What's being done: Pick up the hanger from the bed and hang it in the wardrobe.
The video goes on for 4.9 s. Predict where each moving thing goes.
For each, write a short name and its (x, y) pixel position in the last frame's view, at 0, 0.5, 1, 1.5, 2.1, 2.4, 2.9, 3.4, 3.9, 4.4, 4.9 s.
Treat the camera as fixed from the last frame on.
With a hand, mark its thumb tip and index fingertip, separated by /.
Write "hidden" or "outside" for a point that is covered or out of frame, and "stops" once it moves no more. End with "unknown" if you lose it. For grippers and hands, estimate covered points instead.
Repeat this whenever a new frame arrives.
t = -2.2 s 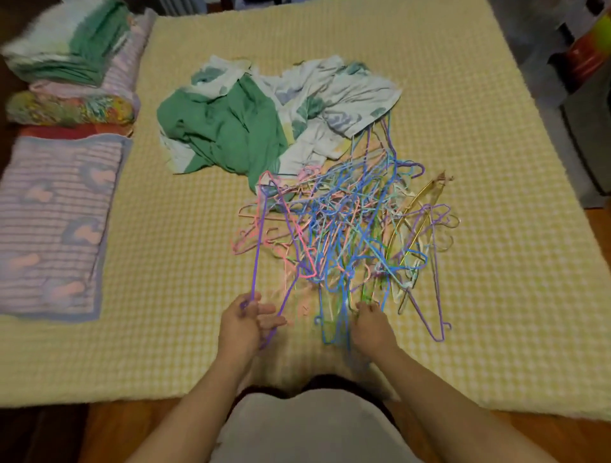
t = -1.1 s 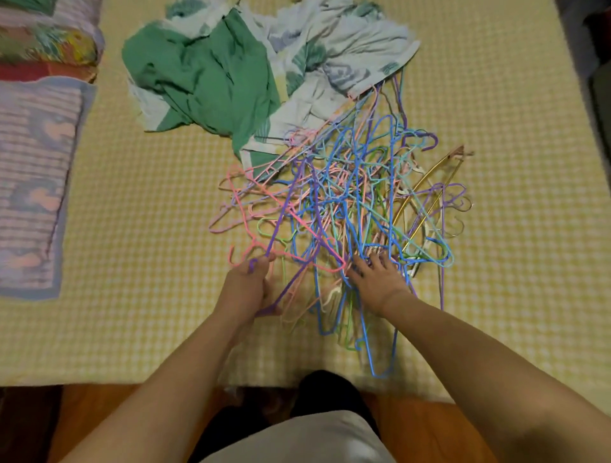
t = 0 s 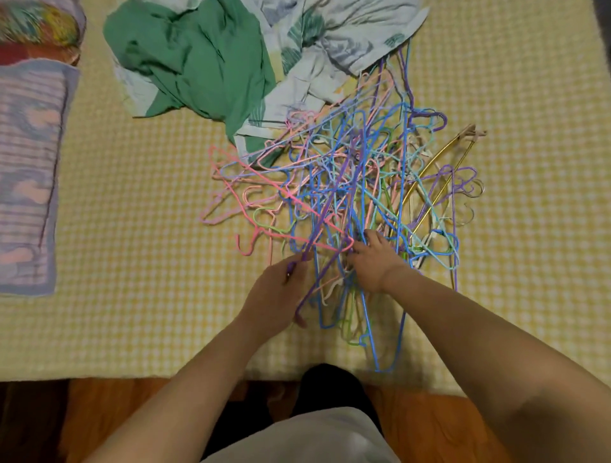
purple hanger: (334, 220) (331, 215) (348, 200) (328, 194) (222, 188) (153, 218) outside outside outside outside outside
bright pink hanger: (274, 205) (274, 205) (274, 205) (274, 205) (249, 192) (218, 207) (132, 270) (82, 335) outside outside hidden
left hand: (306, 262)/(322, 258) (288, 257)/(303, 249) (318, 256)/(319, 241) (308, 242)/(320, 236) (175, 244)/(197, 231) (125, 264)/(150, 255) outside/(1, 303) outside outside outside/(55, 446) outside
right hand: (357, 273)/(348, 256) (355, 278)/(341, 265) (364, 282)/(343, 266) (364, 275)/(346, 264) (315, 252)/(316, 240) (259, 262)/(266, 274) (218, 306)/(229, 313) (208, 346)/(216, 352) outside outside outside

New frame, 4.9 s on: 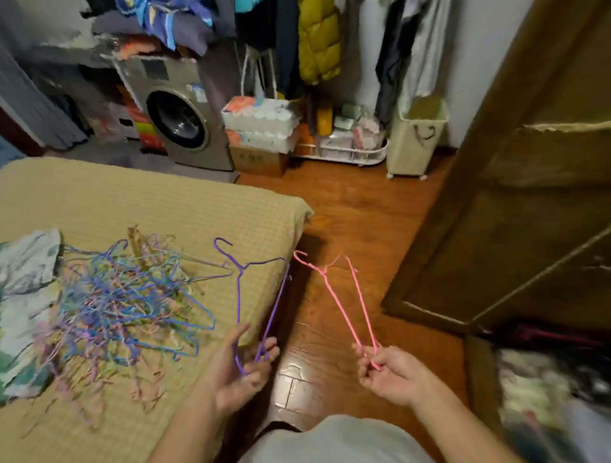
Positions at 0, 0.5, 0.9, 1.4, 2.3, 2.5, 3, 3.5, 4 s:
purple hanger: (258, 301) (415, 282) (595, 333) outside outside outside outside outside hidden
bright pink hanger: (348, 301) (432, 306) (578, 376) outside hidden hidden outside outside hidden
left hand: (252, 325)/(275, 345) (415, 343)/(419, 348) (536, 404)/(529, 408) outside outside outside outside outside (547, 201)/(550, 210)
right hand: (367, 371)/(352, 354) (396, 383)/(394, 360) (486, 405)/(499, 397) outside outside outside outside outside (562, 221)/(549, 225)

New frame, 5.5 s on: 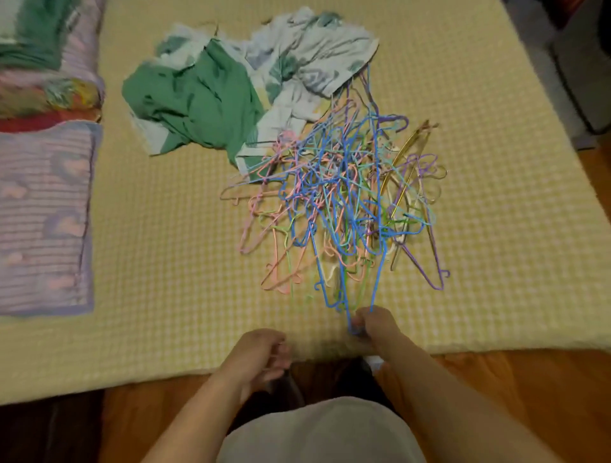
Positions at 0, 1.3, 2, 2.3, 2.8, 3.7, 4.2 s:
blue hanger: (361, 243) (508, 320) (523, 351) (520, 356) outside outside hidden
blue hanger: hidden (369, 220) (372, 228) (379, 229) (367, 240) (432, 326) hidden
left hand: (283, 339)/(289, 342) (369, 287)/(376, 284) (368, 289)/(373, 285) (383, 268)/(385, 272) (351, 270)/(359, 271) (342, 376)/(399, 332) unknown
right hand: (359, 322)/(357, 321) outside outside outside outside outside unknown

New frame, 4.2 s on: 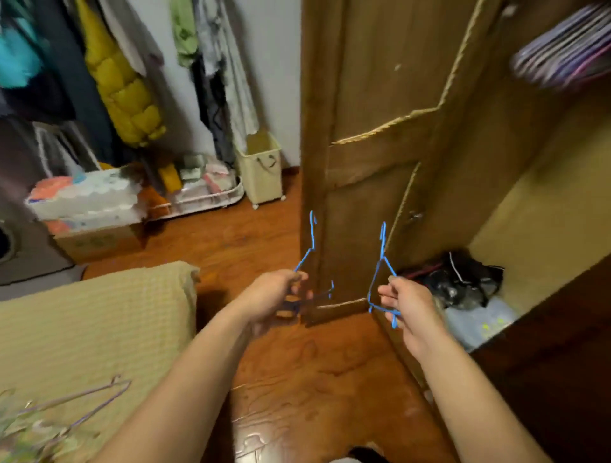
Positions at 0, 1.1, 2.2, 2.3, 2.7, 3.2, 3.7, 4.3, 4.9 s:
blue hanger: (383, 282) outside outside outside outside hidden hidden hidden hidden
blue hanger: (313, 272) outside outside outside outside hidden hidden hidden hidden
left hand: (304, 276)/(307, 278) outside (569, 31)/(575, 26) (560, 37)/(566, 32) (529, 45)/(533, 43) (369, 151)/(379, 152) outside outside outside
right hand: (392, 277)/(385, 282) outside outside outside/(603, 63) (608, 42)/outside (390, 136)/(384, 133) (88, 383)/(79, 395) outside outside/(2, 412)

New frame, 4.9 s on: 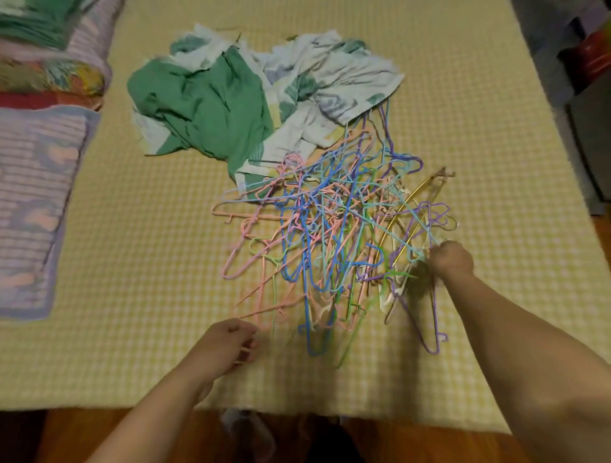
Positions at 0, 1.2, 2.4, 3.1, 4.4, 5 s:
light turquoise hanger: (396, 224) (148, 274) (218, 253) hidden hidden hidden
light turquoise hanger: hidden (343, 225) (494, 223) outside hidden hidden
left hand: (252, 329)/(258, 334) (210, 329)/(204, 314) (230, 339)/(237, 302) outside unknown
right hand: (433, 250)/(436, 256) (339, 277)/(334, 283) (465, 295)/(456, 267) outside unknown

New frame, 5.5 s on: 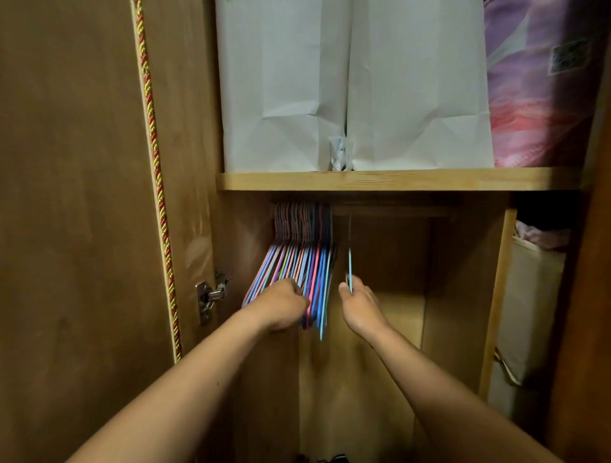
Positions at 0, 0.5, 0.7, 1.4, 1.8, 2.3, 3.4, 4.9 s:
light turquoise hanger: (349, 270) (334, 276) (335, 264) hidden hidden hidden hidden hidden
left hand: (306, 297)/(302, 299) (288, 310)/(284, 311) (275, 323)/(275, 327) unknown
right hand: (345, 281)/(345, 276) (330, 287)/(347, 278) (315, 291)/(312, 277) unknown

